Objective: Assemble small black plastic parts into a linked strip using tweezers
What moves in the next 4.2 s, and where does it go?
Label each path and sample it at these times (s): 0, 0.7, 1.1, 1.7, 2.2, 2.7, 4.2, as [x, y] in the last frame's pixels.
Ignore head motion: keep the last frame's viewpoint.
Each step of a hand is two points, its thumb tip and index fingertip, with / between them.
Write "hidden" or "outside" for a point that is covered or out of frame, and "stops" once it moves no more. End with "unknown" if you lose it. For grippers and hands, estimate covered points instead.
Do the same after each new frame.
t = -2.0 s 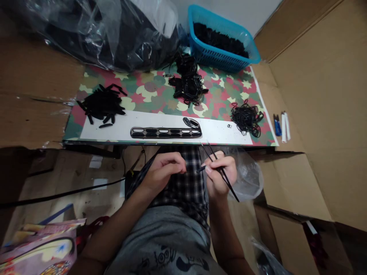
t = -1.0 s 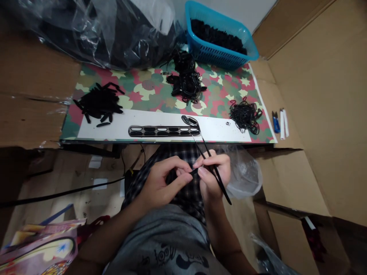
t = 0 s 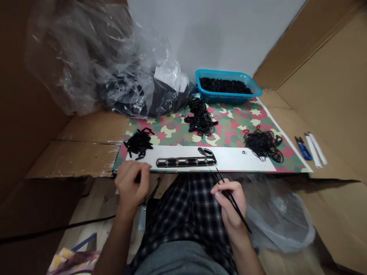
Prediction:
black tweezers: [232, 200] [216, 168] [259, 176] [245, 173] [226, 186] [232, 179] [259, 167]
left hand: [144, 166]/[149, 170] [185, 169]/[183, 161] [183, 169]/[181, 161] [208, 172]/[206, 158] [204, 173]/[204, 159] [201, 171]/[202, 159] [202, 171]/[202, 159]
right hand: [217, 192]/[218, 191] [206, 161]/[204, 164] [242, 165]/[238, 166] [231, 166]/[225, 163] [216, 176]/[210, 176] [224, 169]/[216, 170] [246, 159]/[244, 164]

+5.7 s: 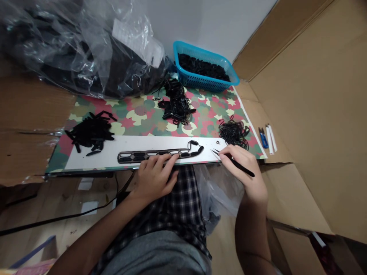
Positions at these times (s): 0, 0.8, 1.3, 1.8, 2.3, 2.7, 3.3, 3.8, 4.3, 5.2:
black tweezers: [235, 163] [242, 163] [229, 158] [236, 160] [235, 155] [216, 152] [195, 173] [165, 182] [166, 182] [175, 184]
left hand: [175, 168]/[175, 155] [177, 172]/[175, 156] [176, 173]/[174, 157] [165, 172]/[162, 157] [114, 162]/[112, 148] [123, 159]/[127, 153] [129, 159]/[129, 161] [129, 161]/[131, 160] [130, 160]/[131, 158] [129, 159]/[134, 159]
right hand: [222, 154]/[222, 162] [224, 155]/[224, 163] [217, 153]/[215, 158] [223, 154]/[219, 159] [231, 147]/[225, 142] [205, 148]/[204, 147] [182, 166]/[178, 165] [155, 177]/[152, 181] [154, 177]/[152, 183] [163, 175]/[159, 180]

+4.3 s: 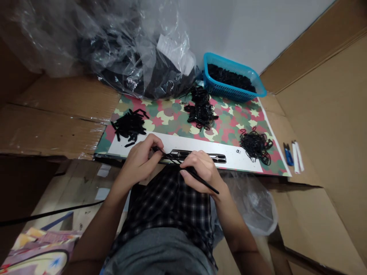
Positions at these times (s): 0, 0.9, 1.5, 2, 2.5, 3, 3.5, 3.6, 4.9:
black tweezers: [194, 174] [202, 177] [179, 167] [180, 167] [186, 167] [220, 157] [213, 161] [210, 161] [212, 173]
left hand: [159, 151]/[161, 149] [159, 150]/[162, 151] [164, 152]/[167, 156] [163, 155]/[166, 160] [163, 155]/[166, 160] [157, 154]/[155, 147] [152, 148]/[149, 137] [153, 148]/[150, 137] [183, 171]/[180, 172]
right hand: [183, 168]/[181, 172] [191, 167]/[189, 171] [170, 156]/[169, 160] [170, 157]/[169, 160] [178, 155]/[175, 161] [215, 147]/[211, 152] [208, 154]/[206, 161] [201, 153]/[199, 159] [212, 176]/[211, 172]

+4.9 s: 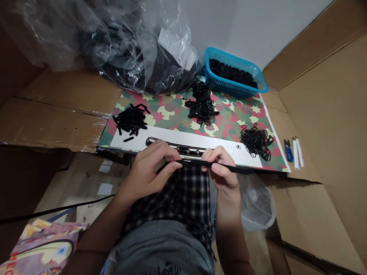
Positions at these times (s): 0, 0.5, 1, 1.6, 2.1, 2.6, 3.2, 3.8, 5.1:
black tweezers: [211, 164] [233, 193] [232, 192] [218, 183] [265, 187] [258, 188] [232, 200] [239, 205] [225, 185]
small black plastic piece: hidden [184, 169] [184, 169] [193, 178] [193, 173] [193, 169] [193, 170] [196, 173] [203, 179]
left hand: [182, 162]/[179, 163] [185, 169]/[183, 167] [184, 170]/[185, 168] [195, 177]/[191, 178] [193, 174]/[191, 173] [193, 169]/[193, 169] [193, 171]/[194, 171] [195, 173]/[197, 172] [202, 181]/[202, 180]
right hand: [210, 167]/[209, 164] [222, 189]/[226, 187] [218, 185]/[223, 184] [220, 180]/[225, 184] [252, 170]/[259, 175] [244, 176]/[249, 177] [219, 196]/[223, 194] [221, 191]/[224, 194] [210, 177]/[223, 171]

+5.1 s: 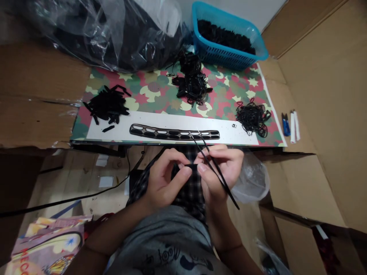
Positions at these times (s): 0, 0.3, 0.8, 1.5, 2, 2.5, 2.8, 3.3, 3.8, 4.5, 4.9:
black tweezers: [217, 170] [215, 167] [231, 174] [220, 188] [222, 182] [207, 174] [213, 171] [211, 172] [216, 174] [234, 196] [230, 194]
small black plastic piece: [192, 167] [194, 161] [184, 162] [181, 164] [182, 164] [182, 161] [187, 164] [188, 163] [189, 170] [182, 168] [180, 170]
left hand: [191, 168]/[190, 167] [196, 170]/[196, 168] [190, 169]/[188, 167] [184, 170]/[184, 164] [186, 167]/[187, 165] [187, 165]/[187, 163] [191, 168]/[191, 166] [192, 168]/[192, 163] [190, 176]/[192, 168] [185, 170]/[186, 167] [185, 171]/[184, 169]
right hand: [200, 163]/[214, 155] [198, 159]/[207, 153] [235, 174]/[226, 170] [215, 184]/[215, 185] [212, 177]/[214, 177] [206, 169]/[208, 173] [211, 167]/[214, 170] [198, 168]/[204, 160] [197, 167]/[203, 160] [219, 190]/[217, 189] [218, 188]/[216, 187]

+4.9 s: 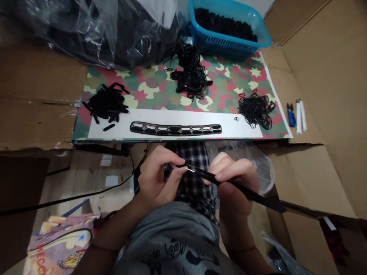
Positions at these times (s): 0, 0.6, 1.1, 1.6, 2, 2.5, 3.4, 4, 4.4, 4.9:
black tweezers: [234, 187] [225, 185] [235, 185] [221, 186] [213, 184] [209, 187] [219, 181] [221, 179] [224, 177] [220, 179]
small black plastic piece: [182, 165] [184, 170] [186, 170] [189, 168] [189, 165] [188, 165] [191, 164] [197, 164] [200, 166] [196, 170]
left hand: [186, 166]/[185, 163] [190, 170]/[187, 171] [192, 172]/[189, 172] [192, 170]/[193, 167] [183, 166]/[184, 168] [183, 166]/[184, 169] [185, 165]/[184, 173] [178, 165]/[179, 173] [163, 156]/[161, 162] [174, 171]/[174, 162]
right hand: [221, 182]/[219, 181] [222, 173]/[222, 179] [231, 175]/[230, 179] [196, 172]/[194, 175] [195, 165]/[193, 173] [193, 166]/[191, 173] [197, 164]/[195, 170] [200, 164]/[199, 169] [203, 166]/[202, 169] [198, 171]/[198, 174]

